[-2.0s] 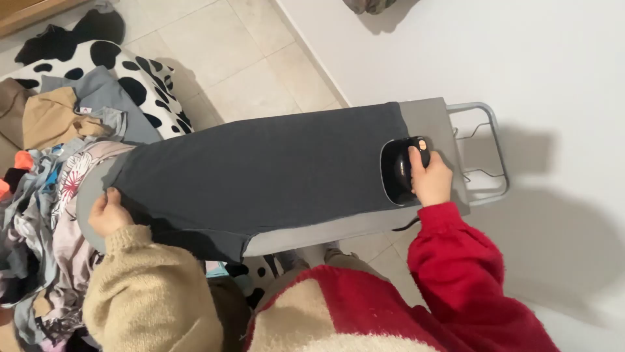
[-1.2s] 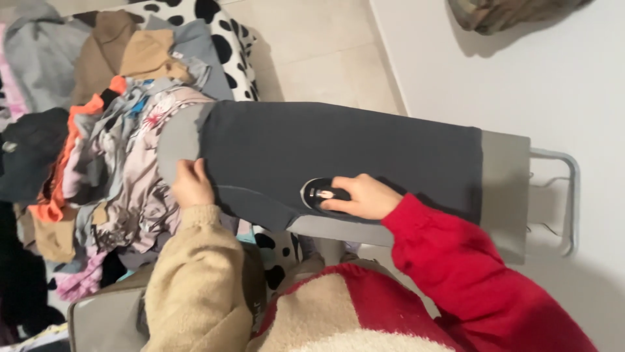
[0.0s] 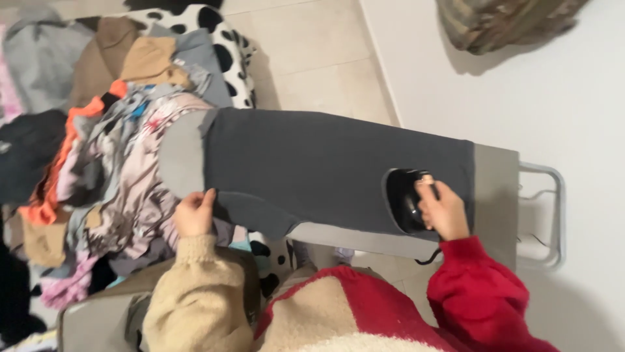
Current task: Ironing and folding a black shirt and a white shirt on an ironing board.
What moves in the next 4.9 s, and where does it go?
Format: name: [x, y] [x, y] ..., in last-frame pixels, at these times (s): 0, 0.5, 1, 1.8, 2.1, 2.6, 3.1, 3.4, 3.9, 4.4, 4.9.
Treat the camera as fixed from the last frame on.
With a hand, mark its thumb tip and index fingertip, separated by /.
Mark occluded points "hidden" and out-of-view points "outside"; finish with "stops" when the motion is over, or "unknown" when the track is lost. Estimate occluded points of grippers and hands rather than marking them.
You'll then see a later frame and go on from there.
black clothes iron: [410, 199] [242, 178] [249, 177] [459, 180] [397, 198] [466, 216] [277, 157] [218, 138] [232, 147] [388, 138] [466, 168]
black shirt: [334, 172] [315, 162] [321, 161] [325, 174] [330, 174] [337, 173] [327, 171] [314, 152] [325, 157] [329, 174] [337, 175]
left hand: [212, 192]/[205, 200] [221, 206]/[203, 201] [197, 164]/[183, 161] [201, 124]/[182, 122] [199, 127]/[181, 127] [201, 164]/[190, 173] [207, 184]/[199, 187] [205, 186]/[198, 187] [202, 186]/[200, 187] [201, 184]/[197, 184] [199, 183]/[194, 183]
right hand: [423, 182]/[423, 196] [228, 171]/[248, 165] [235, 169]/[259, 165] [481, 156]/[476, 177] [400, 195]/[411, 201] [489, 201]/[480, 216] [273, 135]/[281, 145] [200, 116]/[218, 127] [215, 131]/[237, 127] [398, 107]/[401, 125] [487, 140]/[479, 158]

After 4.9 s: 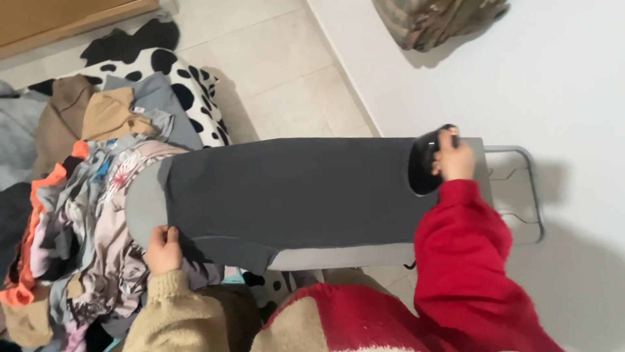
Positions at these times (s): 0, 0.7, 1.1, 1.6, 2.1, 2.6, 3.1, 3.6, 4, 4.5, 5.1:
black clothes iron: [430, 161] [458, 211] [477, 190] [485, 172] stops
black shirt: [303, 196] [302, 193] [303, 197] [304, 199] [307, 199] [321, 209] [326, 207] [315, 185] [320, 187] [307, 186] [313, 189]
left hand: [174, 228]/[170, 229] [171, 226]/[169, 229] [170, 230]/[167, 232] [180, 236]/[163, 243] [181, 238]/[184, 244] [189, 276]/[189, 286] [227, 292]/[224, 284] [168, 192]/[179, 186] [175, 239]/[174, 232] [173, 231]/[172, 231] [185, 226]/[179, 230]
right hand: [444, 130]/[441, 148] [480, 188]/[467, 211] [503, 167]/[503, 174] [473, 183]/[481, 184] [435, 229]/[448, 226] [458, 263]/[462, 262] [462, 263]/[470, 260] [465, 194]/[455, 192] [457, 222]/[469, 218] [448, 219]/[452, 220] [446, 215]/[462, 216]

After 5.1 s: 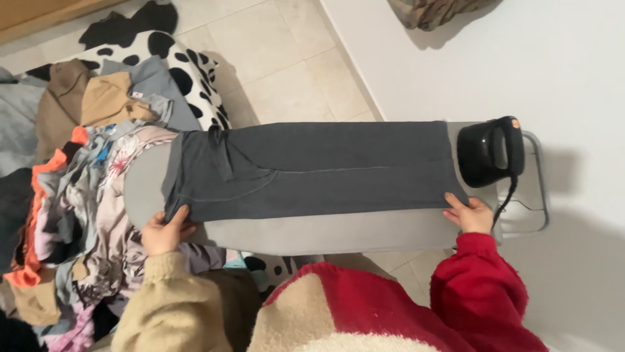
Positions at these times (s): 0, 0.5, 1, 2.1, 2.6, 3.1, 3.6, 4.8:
black shirt: [314, 171] [319, 178] [321, 180] [299, 174] [285, 184] [292, 180] [300, 178] [314, 189]
left hand: [185, 209]/[180, 213] [181, 236]/[167, 239] [257, 239]/[234, 208] [273, 225]/[249, 199] [282, 228]/[264, 198] [234, 257]/[221, 244] [237, 235]/[221, 212] [184, 242]/[166, 238]
right hand: [450, 196]/[466, 197] [456, 217]/[477, 216] [387, 221]/[403, 192] [229, 156]/[232, 128] [214, 164]/[208, 154] [285, 235]/[272, 234] [255, 219]/[247, 191] [453, 224]/[478, 223]

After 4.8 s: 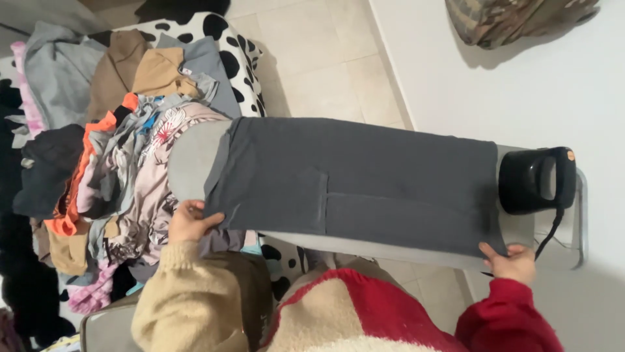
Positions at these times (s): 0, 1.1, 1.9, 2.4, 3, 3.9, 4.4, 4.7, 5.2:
black clothes iron: [536, 181] [558, 208] [398, 155] [352, 151] [246, 124] [279, 156] [225, 179] [256, 121] [371, 138]
black shirt: [356, 186] [361, 198] [361, 187] [349, 187] [316, 181] [336, 175] [330, 181] [333, 182] [363, 179]
left hand: [221, 215]/[203, 209] [238, 119]/[226, 125] [244, 115]/[232, 120] [227, 140]/[219, 138] [219, 160]/[208, 152] [223, 211]/[205, 206] [212, 208]/[203, 205] [224, 209]/[207, 198] [250, 172]/[234, 140]
right hand: [483, 245]/[509, 249] [562, 204]/[565, 216] [396, 149]/[410, 151] [353, 151]/[363, 148] [227, 107]/[249, 109] [290, 155]/[301, 147] [225, 189]/[235, 168] [245, 114]/[264, 107] [372, 122]/[387, 124]

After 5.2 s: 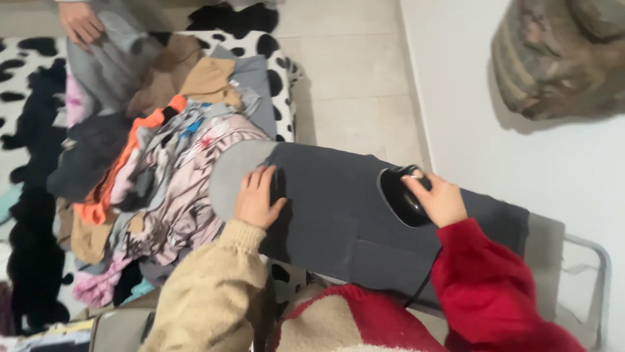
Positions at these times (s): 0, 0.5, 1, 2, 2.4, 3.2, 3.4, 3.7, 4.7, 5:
black clothes iron: [405, 196] [511, 242] [420, 216] [556, 274] [585, 280] stops
black shirt: [386, 223] [386, 223] [386, 223] [380, 229] [376, 241] [382, 238] [387, 235] [396, 227] [380, 248] [382, 249]
left hand: [278, 200]/[269, 166] [287, 197]/[286, 149] [286, 198]/[284, 148] [285, 144]/[270, 122] [288, 143]/[271, 136] [315, 134]/[303, 123] [314, 132]/[313, 114] [309, 134]/[317, 124] [299, 221]/[303, 209] [301, 192]/[306, 173]
right hand: [407, 178]/[420, 182] [541, 220]/[538, 235] [441, 201]/[438, 204] [602, 257]/[605, 260] [485, 209]/[501, 212] [513, 206]/[518, 201] [525, 203]/[526, 201] [545, 242]/[545, 235] [513, 304]/[506, 292] [471, 264]/[490, 247]

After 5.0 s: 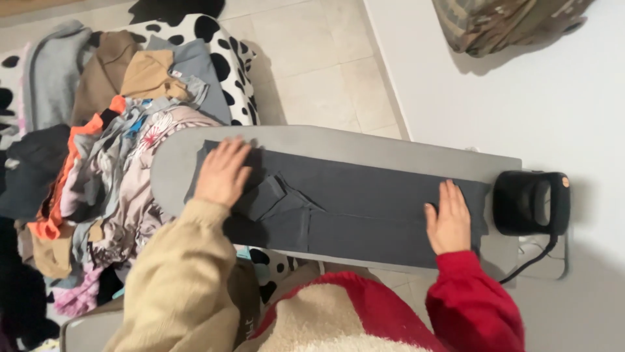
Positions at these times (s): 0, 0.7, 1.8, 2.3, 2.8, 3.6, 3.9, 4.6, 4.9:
black shirt: [342, 208] [350, 204] [342, 186] [349, 182] [345, 180] [348, 179] [351, 175] [350, 174] [345, 176]
left hand: [242, 166]/[241, 146] [224, 146]/[222, 136] [200, 160]/[202, 154] [234, 166]/[230, 158] [265, 178]/[260, 167] [280, 165]/[281, 159] [274, 123]/[262, 133] [268, 129]/[259, 119] [259, 132]/[250, 120]
right hand: [429, 205]/[444, 184] [471, 182]/[472, 175] [446, 182]/[460, 169] [418, 192]/[418, 181] [296, 167]/[298, 146] [280, 191]/[293, 186] [325, 159]/[322, 137] [311, 184]/[328, 130] [311, 191]/[317, 147]

